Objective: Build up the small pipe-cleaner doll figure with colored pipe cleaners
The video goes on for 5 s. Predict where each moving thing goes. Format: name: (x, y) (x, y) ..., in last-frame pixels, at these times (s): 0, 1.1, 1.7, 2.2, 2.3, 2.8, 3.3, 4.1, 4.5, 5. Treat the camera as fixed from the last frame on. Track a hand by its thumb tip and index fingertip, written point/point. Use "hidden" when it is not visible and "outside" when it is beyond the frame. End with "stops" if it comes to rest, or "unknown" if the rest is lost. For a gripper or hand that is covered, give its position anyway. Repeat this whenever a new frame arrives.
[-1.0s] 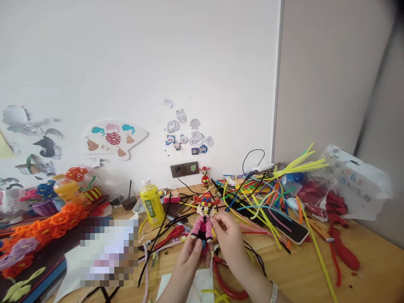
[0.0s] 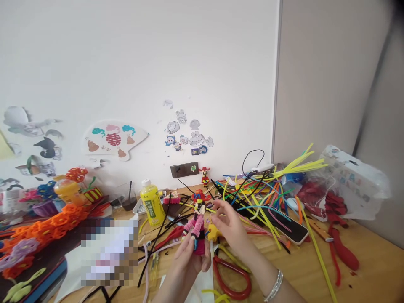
left hand: (195, 238)/(204, 245) (198, 243)/(208, 253) (197, 241)/(208, 249) (197, 240)/(207, 248) (197, 240)/(206, 251) (195, 241)/(206, 244) (198, 238)/(202, 233) (198, 238)/(189, 221) (197, 240)/(187, 224) (198, 240)/(191, 225)
right hand: (214, 216)/(213, 206) (221, 212)/(222, 224) (209, 227)/(207, 219) (221, 216)/(220, 225) (220, 216)/(220, 226) (239, 198)/(239, 192) (215, 218)/(212, 204) (205, 232)/(201, 218) (203, 234)/(199, 220) (203, 235)/(199, 221)

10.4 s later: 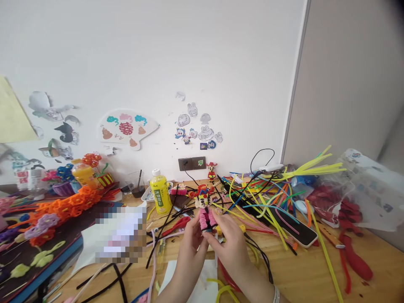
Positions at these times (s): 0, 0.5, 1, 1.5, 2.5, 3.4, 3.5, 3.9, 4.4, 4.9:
pink pipe-cleaner doll: (205, 215) (204, 216) (203, 215) (204, 217) (189, 204) (194, 209) (189, 206) (197, 212) (195, 213) (190, 213)
left hand: (207, 232)/(202, 213) (208, 232)/(202, 214) (209, 229)/(201, 212) (210, 231)/(208, 217) (192, 217)/(191, 211) (198, 223)/(197, 214) (195, 220)/(192, 212) (207, 227)/(197, 214) (210, 227)/(200, 216) (207, 226)/(197, 212)
right hand: (207, 230)/(207, 210) (208, 229)/(206, 210) (210, 226)/(206, 210) (211, 227)/(206, 212) (231, 203)/(230, 212) (236, 203)/(235, 213) (254, 196)/(251, 205) (204, 226)/(203, 222) (216, 214)/(219, 223) (258, 192)/(257, 197)

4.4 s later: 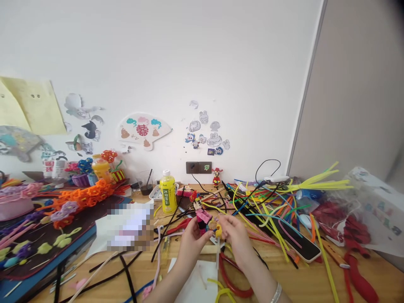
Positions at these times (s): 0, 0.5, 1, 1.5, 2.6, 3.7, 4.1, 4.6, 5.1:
pink pipe-cleaner doll: (201, 214) (196, 213) (201, 216) (202, 217) (202, 226) (186, 213) (184, 208) (182, 203) (198, 216)
left hand: (214, 229)/(205, 218) (212, 228)/(202, 213) (213, 236)/(206, 215) (214, 237)/(209, 224) (198, 221)/(209, 226) (189, 216)/(191, 227) (183, 215)/(184, 220) (183, 212)/(186, 211) (203, 223)/(203, 218)
right hand: (221, 217)/(223, 226) (262, 200)/(261, 205) (206, 233)/(208, 231) (215, 229)/(212, 227) (208, 232)/(202, 224) (238, 207)/(237, 216) (231, 225)/(230, 225) unknown

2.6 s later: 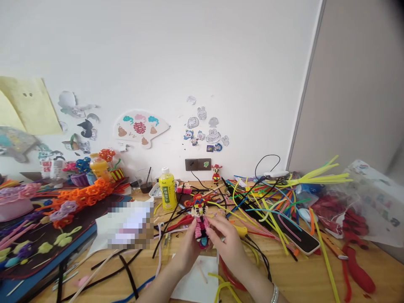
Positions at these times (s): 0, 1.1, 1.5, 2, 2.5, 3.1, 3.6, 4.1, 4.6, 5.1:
pink pipe-cleaner doll: (201, 222) (186, 210) (183, 205) (181, 201) (197, 213) (197, 211) (197, 213) (200, 215) (195, 210) (195, 214)
left hand: (197, 218)/(209, 222) (188, 213)/(191, 224) (182, 212)/(184, 217) (183, 209)/(185, 208) (202, 220)/(202, 215) (201, 220)/(205, 216) (204, 220)/(204, 212) (207, 225)/(208, 216) (198, 217)/(200, 213) (209, 225)/(202, 220)
right hand: (208, 229)/(201, 220) (237, 203)/(237, 212) (231, 220)/(230, 221) unknown

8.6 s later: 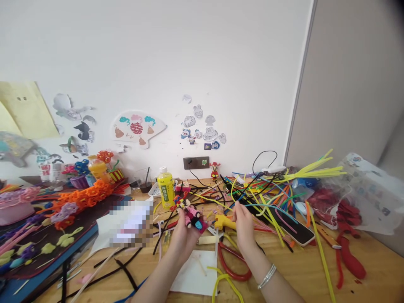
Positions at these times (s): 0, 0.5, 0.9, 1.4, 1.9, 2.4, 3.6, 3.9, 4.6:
pink pipe-cleaner doll: (190, 213) (195, 215) (198, 218) (191, 214) (191, 214) (190, 212) (194, 214) (195, 217) (197, 217)
left hand: (183, 206)/(196, 211) (193, 211)/(203, 215) (198, 214)/(200, 214) (184, 207)/(192, 209) (188, 208)/(195, 210) (187, 206)/(195, 208) (193, 210)/(199, 206) stops
right hand: (235, 203)/(233, 214) (205, 228)/(201, 221) (210, 225)/(207, 230) (247, 199)/(246, 206) (207, 223)/(210, 233) (251, 194)/(249, 199) (201, 225)/(199, 220) (204, 223)/(202, 217) (203, 223)/(203, 219)

